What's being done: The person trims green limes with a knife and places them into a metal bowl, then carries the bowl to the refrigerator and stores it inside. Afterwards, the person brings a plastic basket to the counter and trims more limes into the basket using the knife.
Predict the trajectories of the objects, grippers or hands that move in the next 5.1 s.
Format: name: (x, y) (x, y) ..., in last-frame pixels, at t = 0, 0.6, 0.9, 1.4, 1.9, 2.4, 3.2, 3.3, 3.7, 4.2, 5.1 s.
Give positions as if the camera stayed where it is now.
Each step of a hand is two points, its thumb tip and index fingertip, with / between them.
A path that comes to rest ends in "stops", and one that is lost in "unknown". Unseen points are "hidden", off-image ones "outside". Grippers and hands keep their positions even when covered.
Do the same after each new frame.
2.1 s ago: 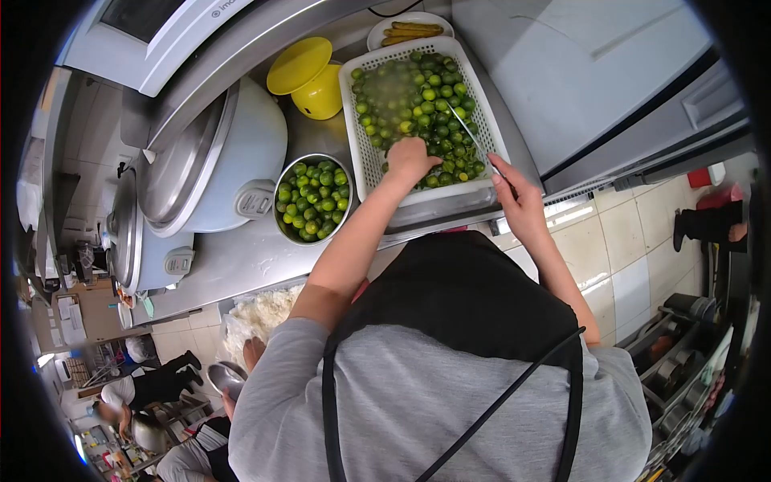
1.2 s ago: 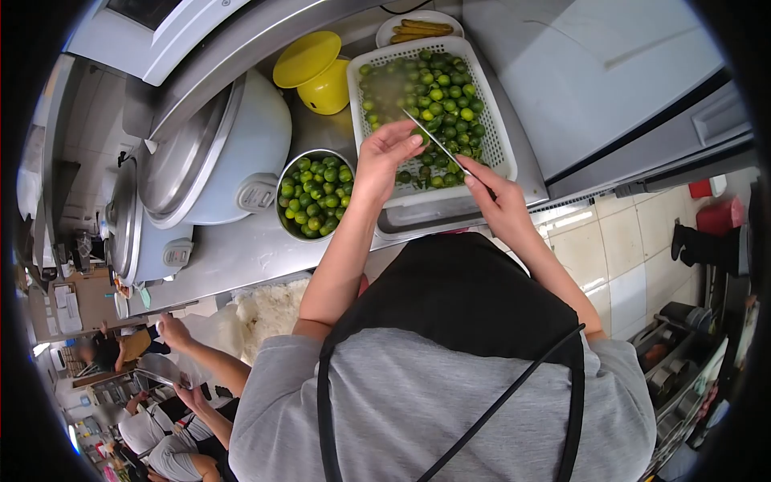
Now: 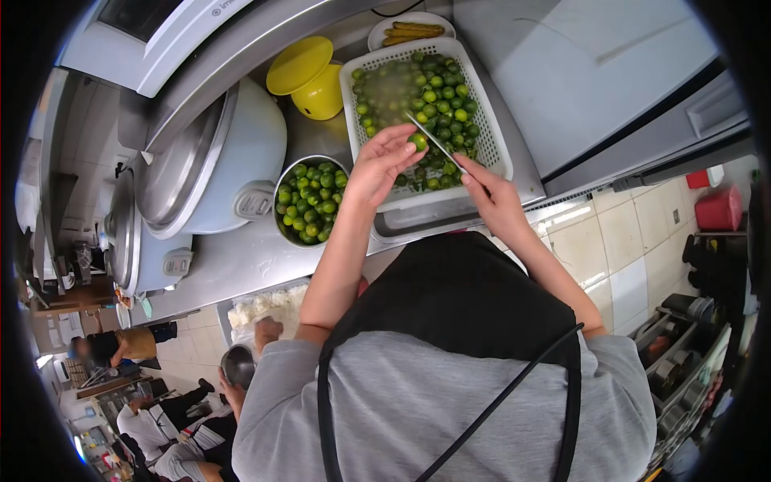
small knife with dark handle: (447, 154) (435, 150) (433, 166) (484, 139) (473, 147) (462, 147) (431, 148) (441, 147) (457, 142) (437, 159) (472, 142)
green lime: (418, 141) (418, 141) (385, 135) hidden hidden hidden hidden hidden hidden hidden hidden
green lime: hidden hidden hidden hidden (420, 141) (397, 132) (401, 135) (402, 137) (397, 130) (396, 129) hidden
left hand: (410, 146)/(414, 126) (418, 143)/(413, 132) (371, 139)/(376, 133) (416, 160)/(411, 156) (423, 153)/(413, 141) (397, 142)/(398, 125) (399, 139)/(399, 126) (397, 141)/(400, 127) (400, 139)/(392, 120) (399, 134)/(393, 119) (410, 157)/(406, 154)
right hand: (467, 178)/(461, 156) (458, 177)/(452, 154) (452, 186)/(446, 166) (499, 163)/(496, 144) (491, 171)/(488, 152) (477, 171)/(472, 152) (453, 174)/(446, 156) (457, 169)/(451, 152) (470, 170)/(462, 151) (460, 185)/(452, 162) (489, 163)/(484, 143)

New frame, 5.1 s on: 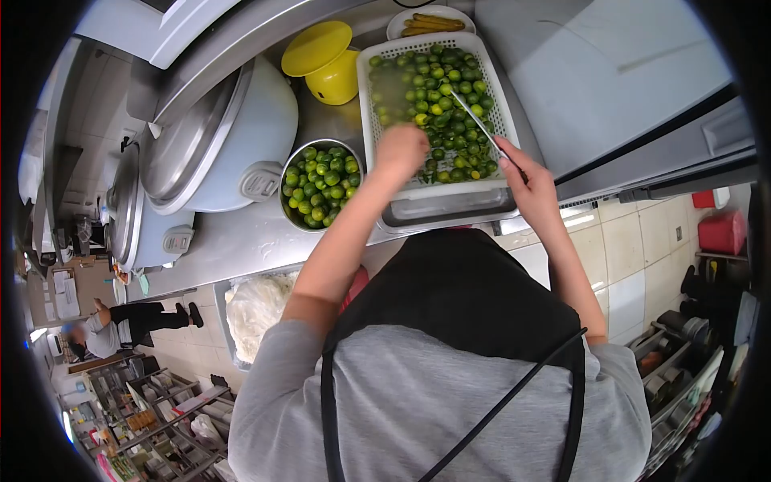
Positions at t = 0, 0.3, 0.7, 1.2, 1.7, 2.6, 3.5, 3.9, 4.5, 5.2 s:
small knife with dark handle: (489, 137) (491, 142) (454, 151) (463, 148) (443, 143) (481, 139) (470, 149) (466, 152) (450, 145) (441, 164)
green lime: hidden hidden hidden hidden hidden hidden (405, 132) (413, 136) (434, 145) (394, 130)
left hand: (423, 147)/(419, 145) (439, 146)/(439, 142) (417, 139)/(419, 122) (422, 135)/(422, 121) (430, 141)/(426, 127) (411, 149)/(405, 141) (394, 133)/(402, 120) (410, 140)/(412, 126) (425, 147)/(424, 131) (381, 132)/(383, 121)
right hand: (505, 160)/(501, 140) (506, 168)/(502, 147) (475, 180)/(467, 160) (482, 176)/(476, 154) (467, 172)/(462, 149) (498, 166)/(494, 145) (482, 173)/(478, 154) (483, 180)/(479, 156) (470, 173)/(463, 150) (462, 183)/(453, 161)

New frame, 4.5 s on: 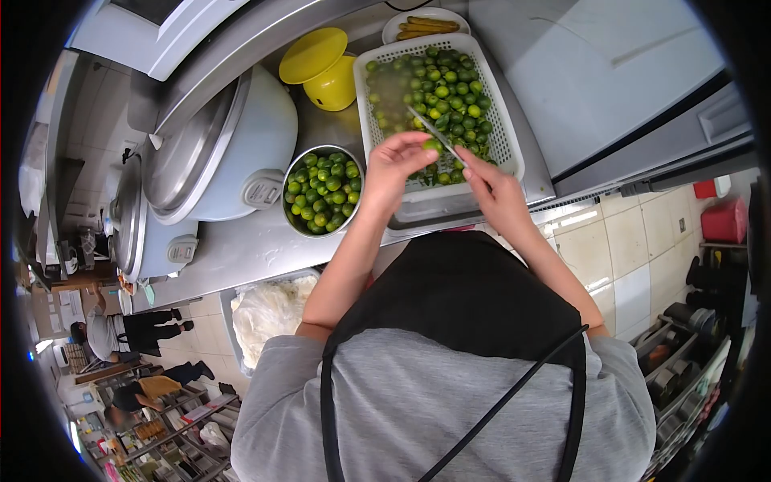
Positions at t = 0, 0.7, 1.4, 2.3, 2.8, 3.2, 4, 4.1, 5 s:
small knife with dark handle: (448, 146) (440, 165) (468, 147) (437, 154) (440, 167) (438, 153) (485, 153) (487, 148) (455, 163)
green lime: (432, 147) (392, 134) hidden hidden hidden hidden hidden hidden hidden
green lime: hidden hidden hidden (412, 144) (398, 133) (415, 143) hidden hidden hidden
left hand: (424, 150)/(422, 133) (379, 137)/(381, 125) (409, 149)/(409, 145) (414, 146)/(410, 133) (396, 135)/(393, 123) (408, 139)/(408, 131) (415, 144)/(416, 138) (418, 135)/(421, 127) (406, 130)/(408, 118)
right hand: (469, 174)/(461, 151) (461, 184)/(451, 162) (489, 172)/(482, 148) (463, 182)/(455, 159) (464, 192)/(456, 169) (463, 179)/(455, 156) (501, 181)/(496, 160) (502, 180)/(497, 161) (474, 188)/(462, 167)

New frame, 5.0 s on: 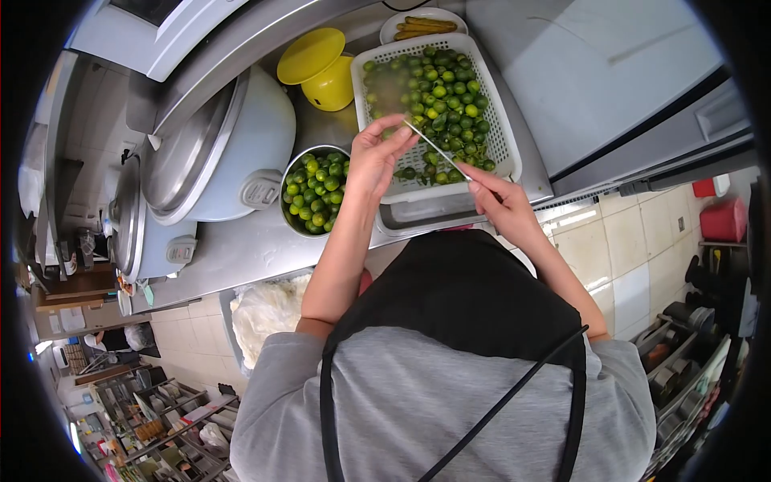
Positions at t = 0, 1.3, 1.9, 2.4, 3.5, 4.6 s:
small knife with dark handle: (452, 163) (489, 145) (496, 142) (460, 154) (445, 147) (483, 152)
green lime: (405, 129) (312, 167) hidden hidden hidden hidden
green lime: hidden hidden (434, 137) (406, 136) (433, 153) hidden
left hand: (403, 130)/(405, 117) (323, 167)/(316, 159) (425, 148)/(418, 135) (402, 142)/(404, 126) (426, 153)/(425, 140) (412, 132)/(416, 129)
right hand: (471, 187)/(459, 166) (504, 169)/(500, 150) (510, 170)/(506, 149) (480, 180)/(473, 158) (464, 169)/(457, 149) (500, 178)/(495, 157)

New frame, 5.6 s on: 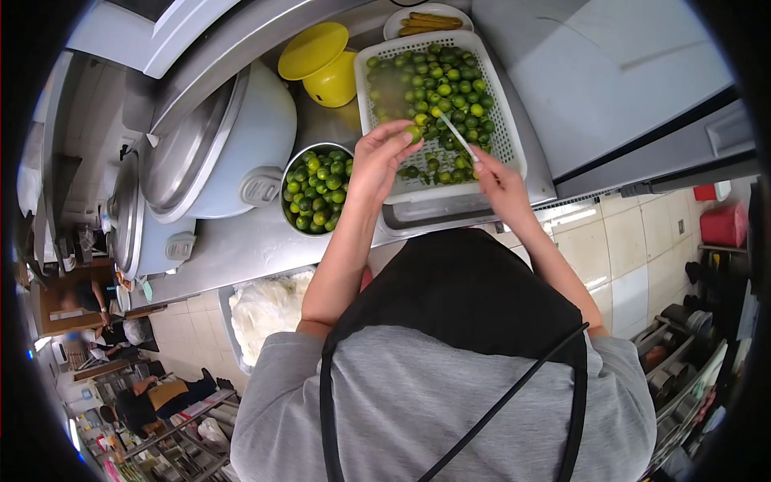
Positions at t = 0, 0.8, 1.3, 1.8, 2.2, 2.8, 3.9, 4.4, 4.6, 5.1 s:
small knife with dark handle: (469, 149) (443, 146) (485, 152) (511, 133) (511, 138) (456, 151) (435, 148) (488, 152) (491, 152) (458, 155)
green lime: (413, 134) (417, 132) (306, 160) hidden hidden hidden hidden hidden hidden hidden
green lime: hidden hidden hidden hidden (436, 139) (405, 130) (416, 137) hidden hidden hidden
left hand: (407, 135)/(410, 124) (415, 130)/(416, 121) (312, 170)/(308, 167) (434, 152)/(431, 147) (438, 154)/(429, 144) (395, 133)/(398, 120) (410, 137)/(412, 129) (415, 157)/(410, 157) (419, 149)/(416, 146) (401, 134)/(405, 120)
right hand: (477, 166)/(472, 151) (466, 172)/(460, 148) (506, 182)/(502, 164) (525, 164)/(521, 143) (524, 170)/(521, 150) (476, 179)/(471, 154) (459, 175)/(452, 152) (505, 179)/(500, 157) (509, 180)/(505, 157) (478, 182)/(472, 158)

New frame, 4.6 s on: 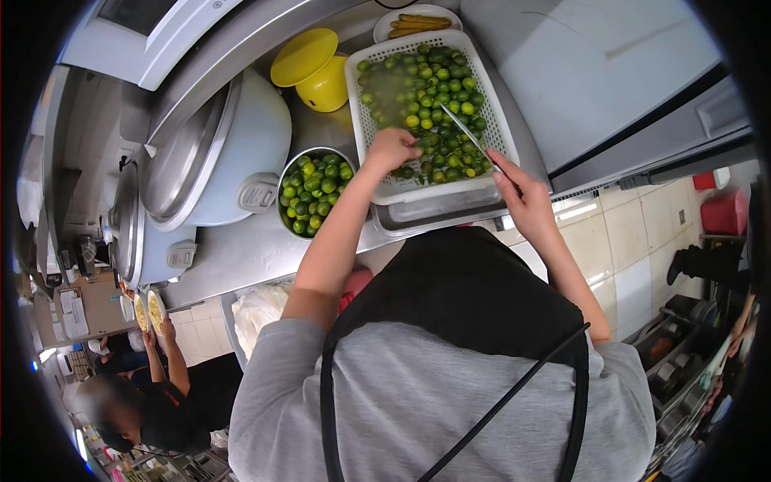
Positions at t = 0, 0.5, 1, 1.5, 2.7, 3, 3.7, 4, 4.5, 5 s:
small knife with dark handle: (481, 148) (447, 152) (455, 134) (445, 158) (495, 132) (507, 136) (473, 140) (436, 155) (456, 145) (450, 142)
green lime: hidden (397, 130) (437, 150) (404, 133) hidden hidden hidden hidden hidden hidden
green lime: hidden (380, 137) (417, 152) (386, 137) hidden hidden hidden hidden hidden hidden
left hand: (411, 150)/(408, 146) (390, 135)/(394, 121) (434, 152)/(435, 139) (405, 132)/(401, 120) (419, 145)/(427, 141) (401, 138)/(398, 142) (409, 143)/(407, 124) (406, 142)/(404, 130) (408, 145)/(407, 128) (403, 135)/(402, 114)
right hand: (499, 175)/(495, 153) (468, 178)/(461, 155) (472, 162)/(467, 138) (468, 186)/(462, 162) (513, 161)/(509, 140) (524, 167)/(521, 146) (490, 171)/(484, 149) (458, 180)/(450, 160) (477, 168)/(471, 153) (468, 165)/(461, 144)

